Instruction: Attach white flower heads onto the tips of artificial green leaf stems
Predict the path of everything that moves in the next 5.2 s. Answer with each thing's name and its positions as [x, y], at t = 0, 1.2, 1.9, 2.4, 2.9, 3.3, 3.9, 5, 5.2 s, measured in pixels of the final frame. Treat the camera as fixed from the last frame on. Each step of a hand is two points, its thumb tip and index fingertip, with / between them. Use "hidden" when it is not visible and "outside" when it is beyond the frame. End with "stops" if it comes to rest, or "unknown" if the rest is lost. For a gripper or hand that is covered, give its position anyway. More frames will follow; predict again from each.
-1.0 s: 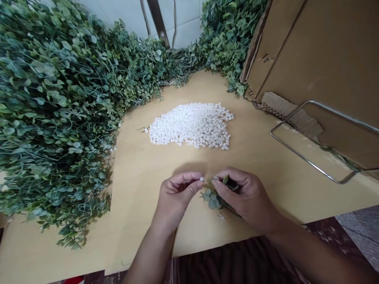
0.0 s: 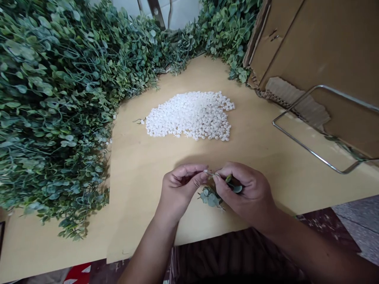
green artificial leaf stem: [217, 193] [219, 193] [219, 193] [218, 195] [219, 195] [218, 194] [224, 180] [224, 172] [225, 171]
small white flower head: [205, 171] [208, 173] [208, 174] [208, 175] [207, 176] [212, 171] [219, 161] [221, 165] [223, 164]
left hand: [214, 176]/[207, 169] [214, 177]/[208, 172] [214, 178]/[208, 173] [212, 177]/[208, 175] [212, 177]/[208, 174] [215, 178]/[209, 176] [211, 185]/[215, 177] [211, 172]/[207, 166] [205, 174]/[206, 168]
right hand: [215, 177]/[219, 186] [218, 178]/[222, 189] [217, 179]/[219, 188] [213, 184]/[213, 192] [214, 180]/[213, 189] [213, 178]/[211, 187] [219, 168]/[220, 169] [220, 170]/[221, 173] [222, 169]/[222, 173]

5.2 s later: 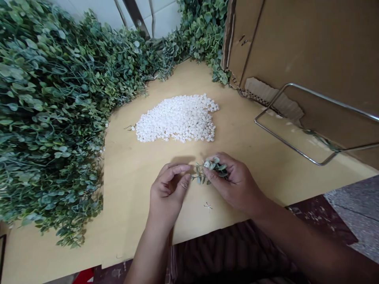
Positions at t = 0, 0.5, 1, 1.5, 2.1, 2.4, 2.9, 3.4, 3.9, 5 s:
green artificial leaf stem: [209, 170] [217, 168] [216, 167] [219, 170] [218, 169] [217, 171] [216, 170] [218, 171] [218, 172] [217, 175]
small white flower head: [207, 164] [219, 166] [216, 167] [215, 173] [216, 173] [212, 176] [211, 175] [212, 177] [211, 178] [210, 180]
small white flower head: hidden hidden [189, 156] [197, 167] [195, 164] [196, 164] [194, 163] [193, 163] hidden hidden
left hand: [190, 175]/[191, 169] [183, 142]/[186, 140] [192, 157]/[189, 151] [202, 170]/[196, 163] [198, 166]/[199, 160] [199, 165]/[200, 162] [203, 166]/[202, 162] [199, 164]/[196, 160] [202, 166]/[201, 162] [208, 169]/[205, 168]
right hand: [205, 169]/[207, 173] [208, 168]/[211, 175] [207, 166]/[205, 171] [206, 171]/[207, 176] [208, 172]/[209, 176] [206, 172]/[208, 178] [206, 171]/[207, 176] [207, 170]/[207, 172] [206, 170]/[208, 175] [207, 174]/[213, 182]

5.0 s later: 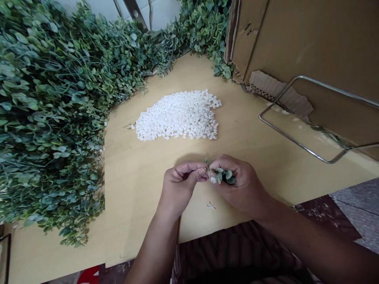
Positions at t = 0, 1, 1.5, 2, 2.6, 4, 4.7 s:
green artificial leaf stem: [220, 174] [222, 171] [222, 171] [222, 171] [220, 174] [220, 173] [198, 188]
small white flower head: [213, 180] [218, 173] [217, 174] [217, 175] [215, 179] [217, 175] hidden
left hand: [211, 169]/[207, 167] [207, 167]/[204, 164] [208, 169]/[204, 164] [208, 168]/[204, 164] [211, 170]/[209, 168] [197, 169]/[203, 170] [189, 174]/[198, 177]
right hand: [210, 174]/[216, 182] [209, 173]/[211, 177] [211, 173]/[215, 178] [211, 174]/[213, 180] [209, 174]/[210, 181] [210, 173]/[209, 174] [184, 189]/[189, 173]

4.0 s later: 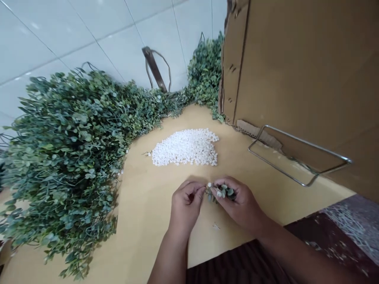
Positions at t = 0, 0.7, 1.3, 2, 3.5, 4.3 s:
green artificial leaf stem: [221, 192] [204, 205] [191, 202] [210, 218] [221, 220] [231, 262]
left hand: [203, 189]/[207, 190] [197, 192]/[204, 195] [180, 189]/[186, 191] [180, 186]/[182, 189] [150, 162]/[154, 162] [205, 205]/[202, 200]
right hand: [213, 192]/[213, 193] [194, 203]/[196, 193] [180, 196]/[183, 194] [180, 194]/[184, 193] [200, 185]/[203, 190] [208, 212]/[208, 220]

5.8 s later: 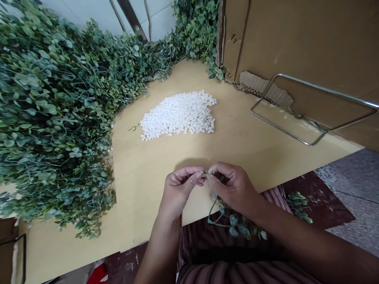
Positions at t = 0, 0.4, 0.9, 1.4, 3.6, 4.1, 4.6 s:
left hand: [205, 174]/[204, 171] [206, 172]/[203, 170] [208, 173]/[204, 171] [208, 175]/[203, 173] [114, 134]/[110, 129] [94, 147]/[100, 143] [145, 159]/[143, 163]

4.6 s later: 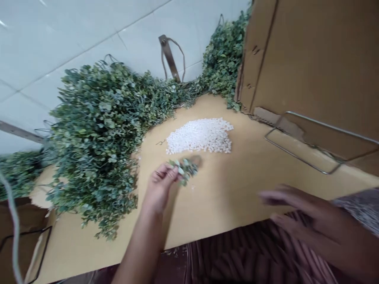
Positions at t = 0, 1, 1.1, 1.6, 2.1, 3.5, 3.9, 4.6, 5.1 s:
green artificial leaf stem: [184, 170] [227, 186] [227, 185] [231, 184] [236, 193] [239, 193] stops
small white flower head: hidden hidden hidden hidden [218, 177] [224, 177] stops
left hand: [179, 166]/[175, 170] [217, 180]/[213, 177] [200, 171]/[200, 168] [190, 150]/[193, 149] [222, 178]/[218, 174] [228, 178]/[224, 177] stops
right hand: [262, 213]/[250, 193] [227, 179]/[224, 181] [227, 178]/[225, 181] [227, 177]/[226, 181] [227, 180]/[227, 188] [231, 183]/[233, 192] stops

